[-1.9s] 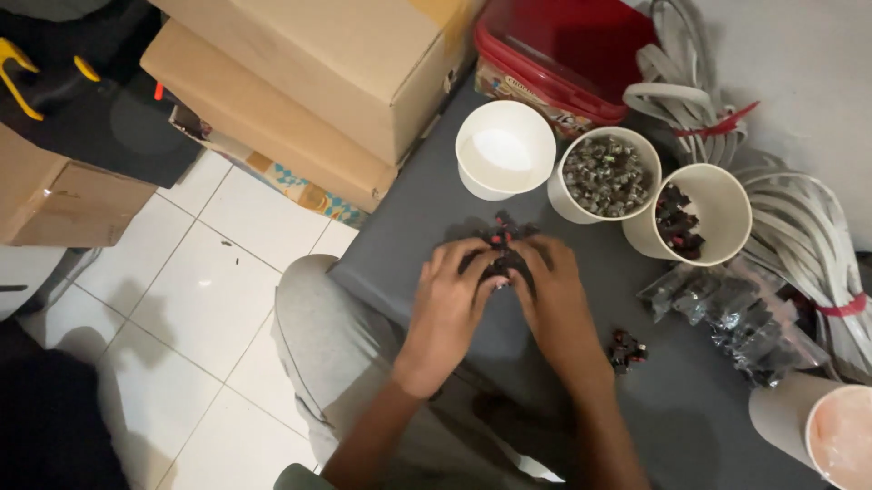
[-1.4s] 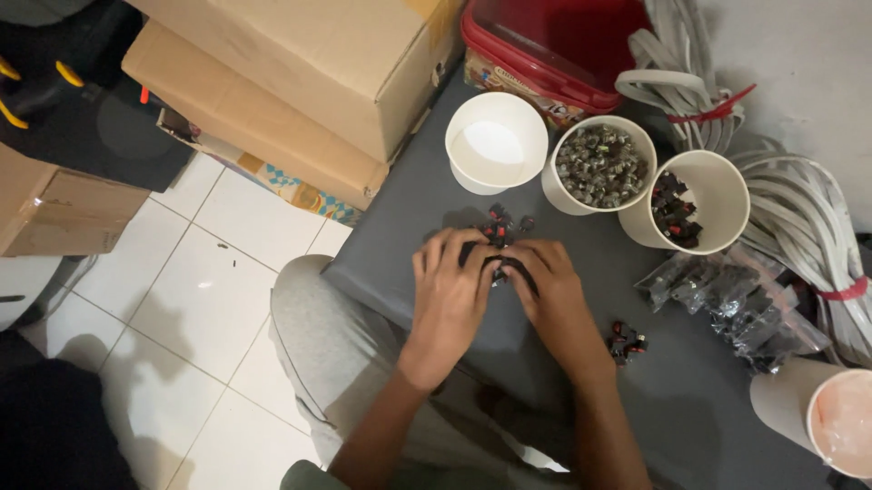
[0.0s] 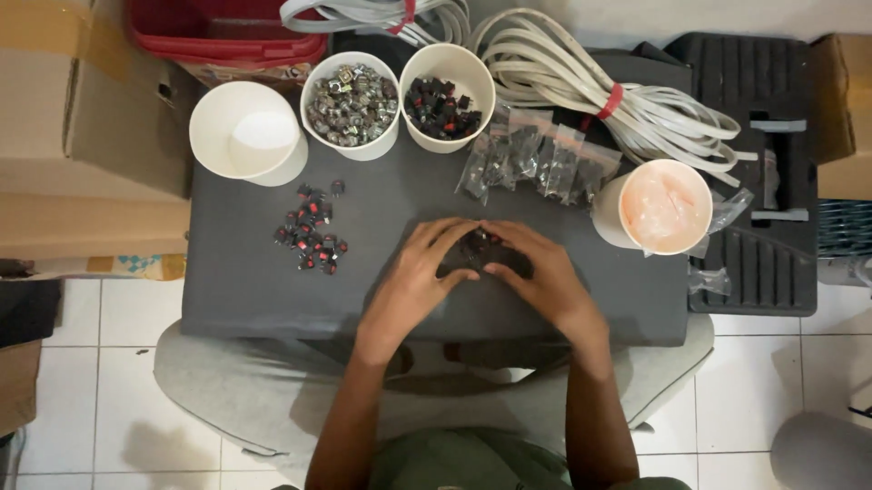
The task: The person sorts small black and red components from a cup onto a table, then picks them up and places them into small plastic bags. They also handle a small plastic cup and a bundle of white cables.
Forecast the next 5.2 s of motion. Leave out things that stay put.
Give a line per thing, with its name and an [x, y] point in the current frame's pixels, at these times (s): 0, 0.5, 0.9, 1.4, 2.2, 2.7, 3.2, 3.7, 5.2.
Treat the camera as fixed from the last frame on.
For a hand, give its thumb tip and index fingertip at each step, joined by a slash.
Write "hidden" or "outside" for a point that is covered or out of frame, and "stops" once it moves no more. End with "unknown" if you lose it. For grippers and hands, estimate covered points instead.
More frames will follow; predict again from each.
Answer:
small clear zip bag: hidden hidden hidden hidden hidden hidden hidden [730, 182] [697, 168]
left hand: [475, 270]/[479, 222] [464, 268]/[472, 224] [468, 260]/[472, 230] [475, 257]/[475, 231] [481, 238]/[482, 224] [483, 175]/[481, 185] [600, 176]/[580, 186] [740, 234]/[724, 167] [696, 157]/[683, 158]
right hand: [487, 263]/[481, 225] [479, 278]/[474, 232] [474, 268]/[472, 238] [479, 264]/[478, 237] [477, 268]/[488, 243] [471, 228]/[486, 228] [602, 208]/[583, 214] [741, 195]/[739, 196] [707, 188]/[705, 174]

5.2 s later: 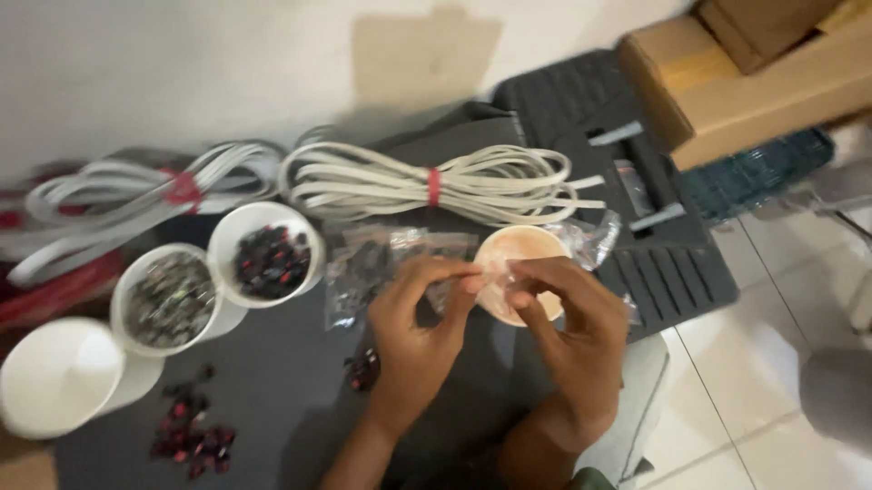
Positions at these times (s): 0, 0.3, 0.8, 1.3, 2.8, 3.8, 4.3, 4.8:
small clear zip bag: [496, 279] [348, 395] [317, 432] [335, 394] [319, 417] [307, 399] [329, 402] [320, 404]
left hand: [479, 280]/[476, 276] [264, 406]/[394, 343] [330, 437]/[363, 384] [352, 409]/[379, 347] [334, 424]/[367, 397] [337, 425]/[368, 365] [343, 426]/[371, 356] [334, 435]/[367, 353]
right hand: [515, 295]/[517, 272] [401, 372]/[398, 346] [331, 436]/[310, 439] [329, 405]/[324, 389] [330, 411]/[330, 400] [331, 397]/[318, 414] [336, 382]/[317, 402] [333, 389]/[313, 401]

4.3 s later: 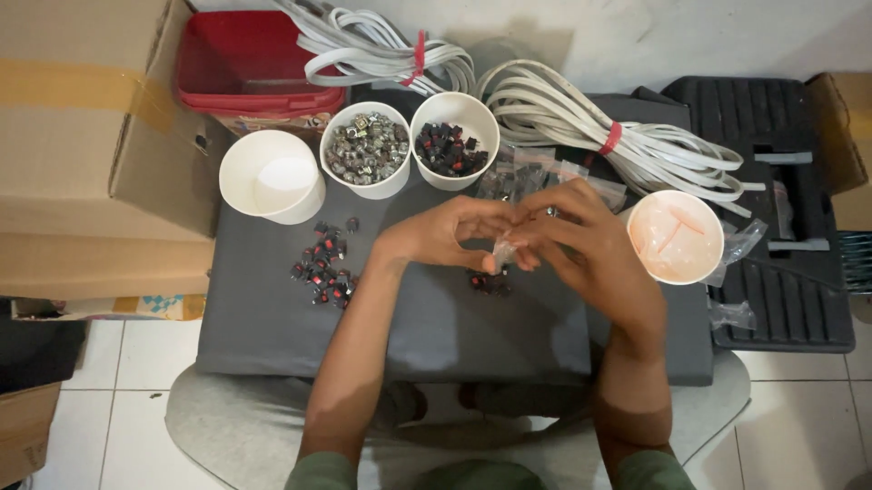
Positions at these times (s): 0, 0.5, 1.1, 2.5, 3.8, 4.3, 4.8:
small clear zip bag: [503, 252] [494, 251] [482, 240] [479, 265] [495, 284] [494, 279] [492, 268]
left hand: [505, 277]/[538, 234] [498, 279]/[535, 231] [502, 273]/[531, 236] [492, 256]/[495, 252] [485, 320]/[516, 283] [488, 305]/[524, 272] [490, 291]/[521, 254]
right hand: [523, 233]/[508, 239] [518, 238]/[504, 238] [519, 242]/[510, 241] [513, 257]/[510, 260] [532, 223]/[537, 225] [511, 276]/[507, 264] [527, 230]/[524, 209]

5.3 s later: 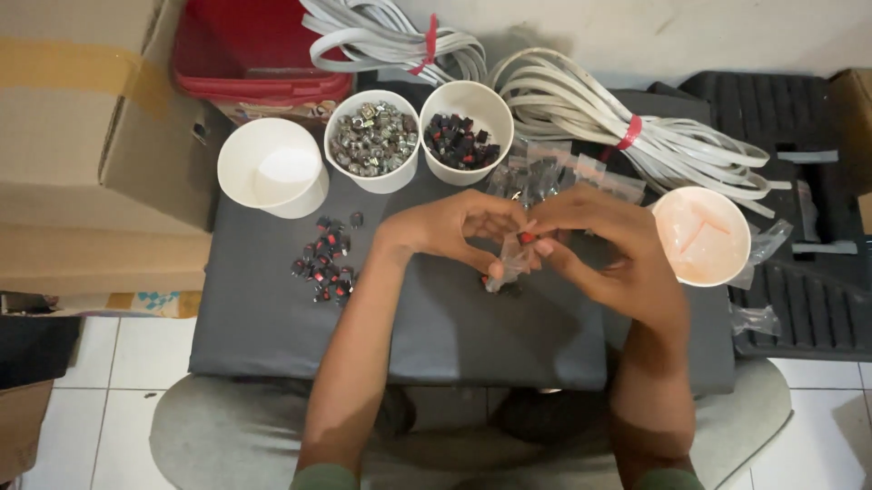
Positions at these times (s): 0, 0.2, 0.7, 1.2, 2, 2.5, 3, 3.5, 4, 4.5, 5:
small clear zip bag: [507, 261] [505, 264] [502, 264] [498, 267] [494, 261] [494, 261] [495, 266] [494, 265] [484, 272] [482, 280] [495, 264]
left hand: [509, 283]/[541, 242] [502, 281]/[536, 239] [499, 290]/[536, 251] [495, 289]/[532, 256] [487, 285]/[524, 251] [485, 283]/[524, 252] [485, 292]/[528, 254] [493, 285]/[532, 244] [469, 295]/[518, 265] [471, 299]/[521, 272] [494, 282]/[534, 241]
right hand: [532, 243]/[527, 232] [530, 251]/[515, 243] [524, 278]/[517, 270] [529, 223]/[533, 197] [499, 269]/[514, 283] [508, 277]/[523, 289] [525, 259]/[521, 256] [509, 264]/[500, 243] [491, 288]/[493, 279] [504, 279]/[499, 259] [512, 250]/[515, 224]

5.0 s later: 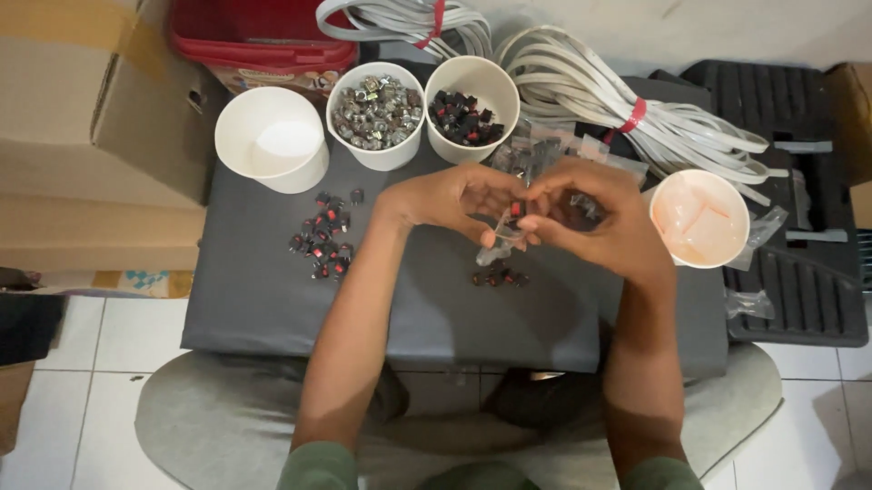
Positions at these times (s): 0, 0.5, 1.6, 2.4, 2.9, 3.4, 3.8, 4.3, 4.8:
small clear zip bag: [501, 237] [502, 228] [485, 228] [493, 238] stops
black and red push switch: hidden hidden [515, 284] [515, 284] [515, 284] [515, 284] [492, 268] [504, 256] [545, 202]
left hand: [501, 254]/[540, 215] [496, 250]/[537, 219] [474, 249]/[520, 215] [482, 247]/[530, 222] [487, 262]/[533, 234] [490, 255]/[537, 228] [489, 253]/[533, 229] [486, 250]/[531, 225] [486, 251]/[530, 233]
right hand: [520, 222]/[523, 196] [496, 291]/[508, 270] [510, 253]/[503, 236] [494, 251]/[503, 216] [536, 235]/[531, 227] [510, 303]/[534, 293] [476, 283]/[500, 272] [490, 264]/[512, 267] [539, 210]/[551, 194]

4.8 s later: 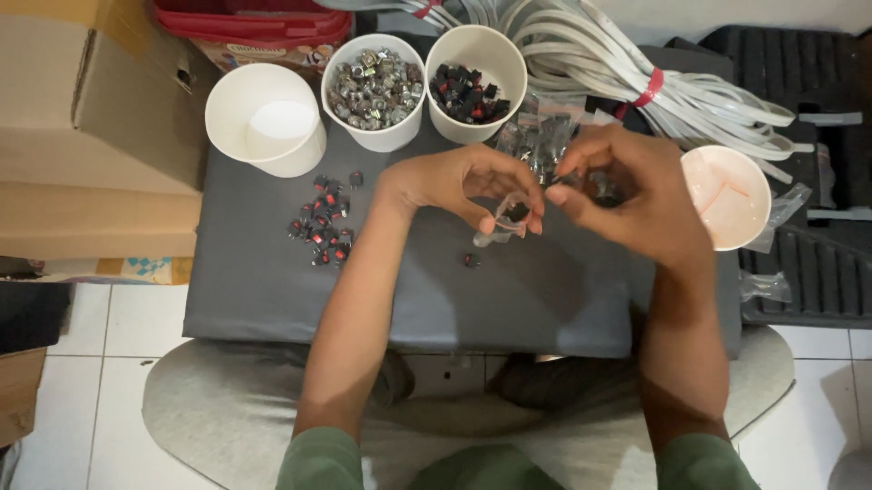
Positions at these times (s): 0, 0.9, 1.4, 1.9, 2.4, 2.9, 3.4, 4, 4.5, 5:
small clear zip bag: [505, 218] [507, 202] [500, 205] [516, 183] [517, 186] [510, 183] [503, 201] [495, 213] [486, 233] [489, 248]
black and red push switch: [469, 260] [469, 260] [469, 260] [469, 260] [469, 260] [469, 260] [469, 260] [469, 260] [473, 265] [524, 162]
black and red push switch: [556, 181] [566, 171] [516, 181] hidden hidden hidden hidden hidden hidden hidden
left hand: [492, 234]/[539, 214] [515, 223]/[559, 179] [508, 204]/[539, 167] [522, 239]/[561, 196] [518, 213]/[559, 184] [507, 196]/[534, 183] [513, 208]/[547, 189] [487, 217]/[522, 213] [471, 253]/[511, 233] [475, 263]/[521, 251]
right hand: [548, 190]/[561, 172] [544, 185]/[556, 160] [514, 194]/[507, 174] [527, 180]/[535, 162] [521, 187]/[523, 167] [518, 188]/[517, 163] [505, 213]/[507, 194] [528, 238]/[502, 208] [467, 264]/[500, 264] [523, 174]/[522, 161]

